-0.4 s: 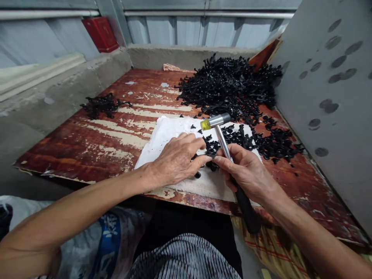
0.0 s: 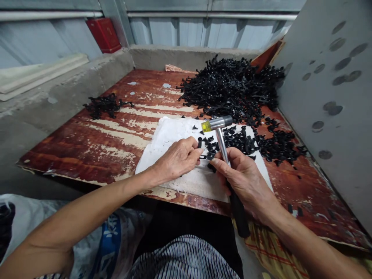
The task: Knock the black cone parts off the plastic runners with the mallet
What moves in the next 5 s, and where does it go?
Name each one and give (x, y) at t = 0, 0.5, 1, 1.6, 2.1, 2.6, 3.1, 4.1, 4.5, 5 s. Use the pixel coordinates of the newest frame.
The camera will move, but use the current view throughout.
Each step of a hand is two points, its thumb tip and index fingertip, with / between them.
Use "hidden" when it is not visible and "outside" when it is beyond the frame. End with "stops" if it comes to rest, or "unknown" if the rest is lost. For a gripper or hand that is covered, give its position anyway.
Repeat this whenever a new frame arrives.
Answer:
mallet with yellow tip and black grip: (227, 163) (240, 159) (253, 170) (253, 170) (253, 169) (253, 169) (252, 170) (225, 113) (222, 109) (213, 124)
black plastic runner: (204, 156) (196, 128) (182, 129) (184, 134) (184, 133) (184, 133) (184, 133) (181, 133) stops
left hand: (201, 150)/(197, 156) (201, 122)/(198, 126) (188, 124)/(187, 127) (189, 131)/(184, 136) (188, 130)/(183, 135) (188, 129)/(183, 135) (188, 130)/(181, 134) (187, 130)/(180, 132) (188, 131)/(179, 133) (187, 132)/(180, 136)
right hand: (212, 158)/(218, 162) (228, 151)/(231, 159) (244, 164)/(241, 167) (244, 166)/(240, 167) (245, 168)/(242, 167) (244, 168)/(241, 166) (243, 168)/(239, 167) (219, 119)/(212, 94) (220, 116)/(212, 89) (211, 133)/(198, 122)

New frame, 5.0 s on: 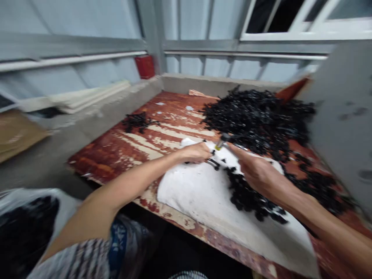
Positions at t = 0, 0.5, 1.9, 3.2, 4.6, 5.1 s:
mallet with yellow tip and black grip: (241, 157) (364, 214) (338, 223) (352, 230) (359, 232) (350, 232)
left hand: (211, 157)/(205, 161) (169, 101)/(168, 100) (296, 176)/(290, 178) (318, 180)/(301, 185) (306, 183)/(293, 184) (291, 188)/(291, 187)
right hand: (238, 166)/(224, 151) (362, 186)/(351, 181) (339, 190)/(320, 183) (345, 197)/(340, 191) (352, 201)/(355, 198) (339, 207)/(336, 196)

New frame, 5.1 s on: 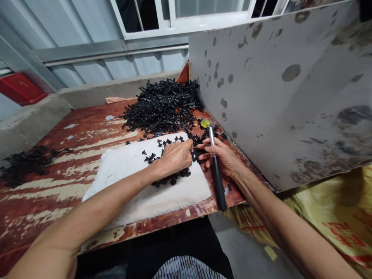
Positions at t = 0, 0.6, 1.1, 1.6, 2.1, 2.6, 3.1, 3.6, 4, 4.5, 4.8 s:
mallet with yellow tip and black grip: (215, 160) (218, 159) (221, 158) (221, 160) (223, 161) (214, 166) (212, 165) (213, 166) (219, 167) (218, 167) (216, 169)
black cross-shaped plastic runner: hidden hidden (203, 149) (207, 145) (203, 146) (131, 154) (130, 151) (186, 151) (195, 150) stops
handful of small black cone parts: hidden hidden hidden hidden hidden hidden hidden hidden (161, 173) (138, 173) (113, 172)
left hand: (186, 151)/(190, 149) (192, 152)/(195, 147) (197, 151)/(198, 150) (209, 145)/(208, 144) (206, 140)/(203, 143) (131, 152)/(127, 152) (132, 148)/(125, 146) (185, 147)/(180, 146) (182, 149)/(182, 151) (139, 169)/(144, 170) (115, 175)/(121, 169)
right hand: (205, 149)/(206, 142) (205, 149)/(206, 142) (207, 145)/(209, 141) (210, 144)/(213, 144) (208, 145)/(210, 148) (201, 148)/(202, 151) (199, 147)/(201, 151) (200, 149)/(200, 146) (204, 149)/(207, 147) (203, 151)/(206, 147) (200, 153)/(205, 149)

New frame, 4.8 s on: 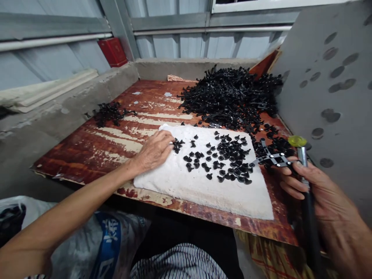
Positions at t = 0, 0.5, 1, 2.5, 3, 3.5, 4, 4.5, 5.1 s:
mallet with yellow tip and black grip: (306, 194) (305, 191) (305, 189) hidden hidden (310, 177) (313, 190) (313, 187) (273, 219)
black cross-shaped plastic runner: (271, 158) (271, 158) (272, 158) hidden hidden (277, 159) (278, 158) (278, 158) (243, 197)
handful of small black cone parts: (177, 145) (176, 145) (186, 144) (176, 145) (176, 145) (176, 146) (187, 143) (189, 144) (178, 145)
left hand: (175, 148)/(179, 144) (177, 177)/(182, 167) (184, 157)/(187, 144) (162, 155)/(165, 151) (170, 144)/(170, 147) (166, 146)/(172, 145) (188, 143)/(190, 142) (194, 138)/(200, 135) (237, 196)/(233, 196)

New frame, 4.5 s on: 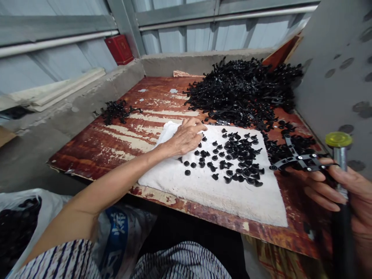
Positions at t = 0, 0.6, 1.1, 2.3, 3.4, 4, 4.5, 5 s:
mallet with yellow tip and black grip: (341, 195) (291, 231) (238, 226) (231, 216) (220, 195) (230, 195) (213, 189) (210, 190)
black cross-shaped plastic runner: (298, 159) (255, 203) (214, 209) (176, 182) (174, 182) (173, 181) (172, 183) (178, 182)
handful of small black cone parts: (195, 142) (183, 143) stops
left hand: (201, 136)/(207, 133) (247, 201)/(243, 201) (203, 209)/(206, 216) (180, 177)/(177, 184) (174, 176)/(170, 183) (173, 177)/(167, 180) (175, 177)/(170, 183) (177, 178)/(175, 165)
right hand: (325, 165)/(320, 164) (263, 204)/(256, 196) (212, 204)/(213, 195) (216, 194)/(213, 192) (220, 200)/(206, 172) (222, 193)/(205, 159) (209, 188)/(197, 172) (189, 175)/(199, 178)

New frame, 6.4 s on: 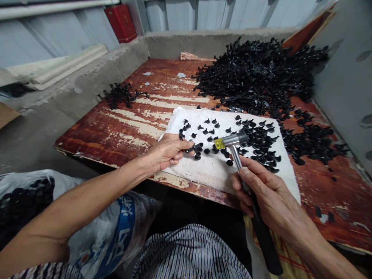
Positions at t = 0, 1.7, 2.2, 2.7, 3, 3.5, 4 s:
mallet with yellow tip and black grip: (245, 184) (253, 180) (256, 182) (253, 180) (248, 173) (248, 160) hidden
black cross-shaped plastic runner: (191, 150) (196, 167) (199, 162) stops
left hand: (194, 144)/(188, 146) (203, 154)/(197, 164) (204, 150)/(199, 161) (203, 151)/(195, 160) (200, 150)/(191, 160) stops
right hand: (237, 167)/(229, 161) (251, 177)/(239, 154) (252, 181)/(242, 159) (252, 181)/(240, 158) (247, 174)/(234, 150) (248, 170)/(237, 137) unknown

